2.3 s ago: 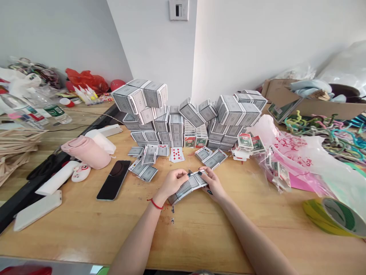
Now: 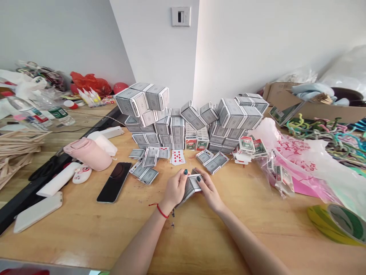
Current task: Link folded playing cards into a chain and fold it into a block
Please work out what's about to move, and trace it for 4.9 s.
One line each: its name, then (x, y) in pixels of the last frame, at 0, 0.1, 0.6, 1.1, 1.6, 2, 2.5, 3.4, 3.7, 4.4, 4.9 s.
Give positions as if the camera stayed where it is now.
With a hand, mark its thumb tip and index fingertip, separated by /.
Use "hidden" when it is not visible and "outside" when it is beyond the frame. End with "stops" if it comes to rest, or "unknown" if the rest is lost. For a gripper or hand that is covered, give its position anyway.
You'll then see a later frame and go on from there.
chain of folded playing cards: (189, 189) (189, 189) (192, 191) (194, 200) (183, 184) (192, 199) (192, 201) (193, 201) (193, 201) (192, 201) (188, 205)
left hand: (186, 174)/(191, 178) (182, 171)/(190, 176) (188, 184)/(188, 175) (190, 184)/(189, 183) (171, 173)/(177, 168) (184, 177)/(189, 172) (179, 176)/(185, 169) (181, 176)/(186, 173) (181, 176)/(187, 173) (179, 174)/(183, 166) (180, 172)/(184, 168)
right hand: (199, 180)/(196, 172) (201, 178)/(200, 167) (204, 175)/(197, 174) (203, 176)/(199, 175) (209, 172)/(204, 167) (198, 180)/(201, 165) (206, 181)/(202, 166) (204, 178)/(198, 173) (205, 180)/(197, 173) (205, 178)/(204, 166) (209, 170)/(199, 173)

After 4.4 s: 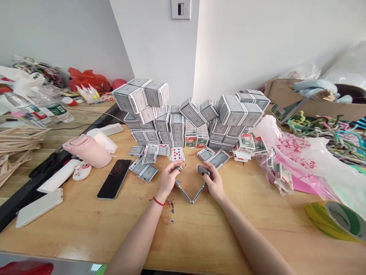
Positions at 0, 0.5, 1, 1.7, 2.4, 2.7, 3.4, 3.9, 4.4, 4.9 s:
chain of folded playing cards: (192, 198) (188, 201) (181, 202) (179, 203) (180, 204) (180, 203) (183, 202) (185, 202) (187, 204) (189, 205)
red-pip playing card: (177, 154) (177, 154) (177, 154) (177, 159) (183, 161) (185, 161) (196, 164) (194, 166) stops
right hand: (204, 175)/(204, 163) (208, 167)/(199, 170) (187, 166)/(183, 160) (187, 161)/(182, 158) (193, 162)/(191, 163) (198, 162)/(195, 162) (202, 168)/(204, 164) (200, 167)/(202, 165) (201, 167)/(201, 166) (202, 169)/(198, 169)

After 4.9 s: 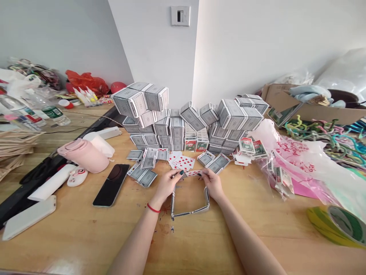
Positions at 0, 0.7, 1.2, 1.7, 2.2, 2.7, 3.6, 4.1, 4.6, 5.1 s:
chain of folded playing cards: (190, 212) (190, 213) (193, 213) (194, 214) (192, 217) (189, 220) (191, 219) (193, 223) (186, 224) (186, 229)
red-pip playing card: (193, 173) (193, 176) (194, 178) (195, 179) (196, 179) stops
left hand: (182, 174)/(186, 172) (185, 175)/(188, 173) (187, 176)/(190, 173) (187, 176)/(192, 175) (188, 178)/(194, 177) (187, 180)/(193, 180) (187, 179)/(194, 178) (188, 179)/(195, 178) (187, 177)/(191, 176) (187, 177)/(189, 189)
right hand: (202, 174)/(198, 174) (203, 176)/(197, 176) (202, 178)/(195, 178) (203, 178)/(196, 179) (206, 181)/(196, 179) (207, 182)/(197, 182) (204, 181)/(194, 181) (202, 182)/(195, 182) (204, 180)/(195, 179) (204, 180)/(196, 181)

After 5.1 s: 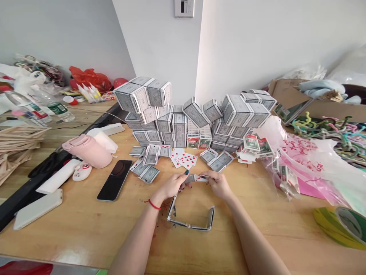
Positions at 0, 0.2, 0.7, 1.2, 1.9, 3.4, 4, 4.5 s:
chain of folded playing cards: (188, 225) (188, 226) (187, 225) (188, 226) (192, 226) (196, 223) stops
red-pip playing card: (200, 178) (201, 179) (201, 178) (201, 179) (198, 179) (195, 174) (191, 168) (198, 171)
left hand: (190, 174)/(191, 186) (191, 174)/(192, 187) (189, 174)/(193, 183) (189, 175)/(192, 181) (188, 175)/(193, 179) (191, 171)/(194, 176) (189, 169)/(195, 168) (196, 173)/(200, 170)
right hand: (207, 177)/(199, 178) (206, 177)/(198, 178) (209, 178)/(200, 178) (208, 179)/(199, 181) (202, 177)/(195, 179) (197, 177)/(198, 173) (194, 181)/(193, 164) (204, 169)/(195, 168)

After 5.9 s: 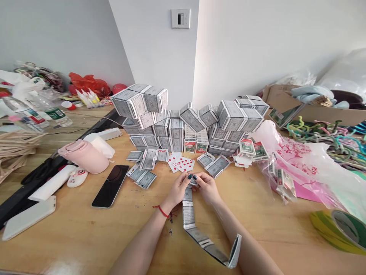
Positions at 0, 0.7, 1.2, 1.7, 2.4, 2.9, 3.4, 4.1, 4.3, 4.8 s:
chain of folded playing cards: (194, 233) (194, 230) (190, 233) (183, 231) (184, 216) (171, 198) (187, 183) (178, 182) (178, 182) (184, 177)
red-pip playing card: (186, 164) (186, 164) (186, 164) (186, 164) (183, 161) (190, 160) (195, 160) (203, 168) (201, 169) (199, 171)
left hand: (191, 178)/(193, 182) (194, 179)/(199, 177) (196, 180)/(199, 188) (188, 179)/(192, 176) (170, 170)/(171, 161) (211, 240)/(202, 230) (187, 183)/(188, 181) (163, 178)/(171, 171) (174, 179)/(172, 167) (184, 180)/(183, 171)
right hand: (196, 178)/(194, 180) (196, 177)/(195, 180) (195, 177)/(190, 177) (197, 172)/(192, 170) (190, 168)/(188, 162) (198, 163)/(197, 163) (201, 164)/(201, 166) (207, 175)/(207, 169) (208, 175)/(206, 168) (205, 177)/(205, 169)

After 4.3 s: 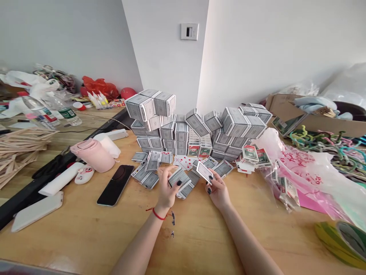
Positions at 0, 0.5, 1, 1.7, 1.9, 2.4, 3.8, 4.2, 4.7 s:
chain of folded playing cards: (182, 183) (188, 179) (185, 207) (184, 216) (183, 216) (184, 216) (184, 218) (186, 220) (187, 218)
red-pip playing card: (204, 172) (203, 174) (211, 173) (202, 175) (202, 175) (204, 175) (199, 182) stops
left hand: (179, 180)/(177, 169) (188, 182)/(187, 173) (174, 169)/(176, 168) (180, 173)/(180, 172) (181, 173)/(182, 173) (181, 173)/(183, 171) (185, 176)/(185, 177) stops
right hand: (211, 179)/(209, 171) (208, 180)/(208, 173) (218, 179)/(215, 170) (207, 180)/(203, 179) (206, 179)/(203, 180) (207, 179)/(203, 181) (205, 182)/(200, 184) stops

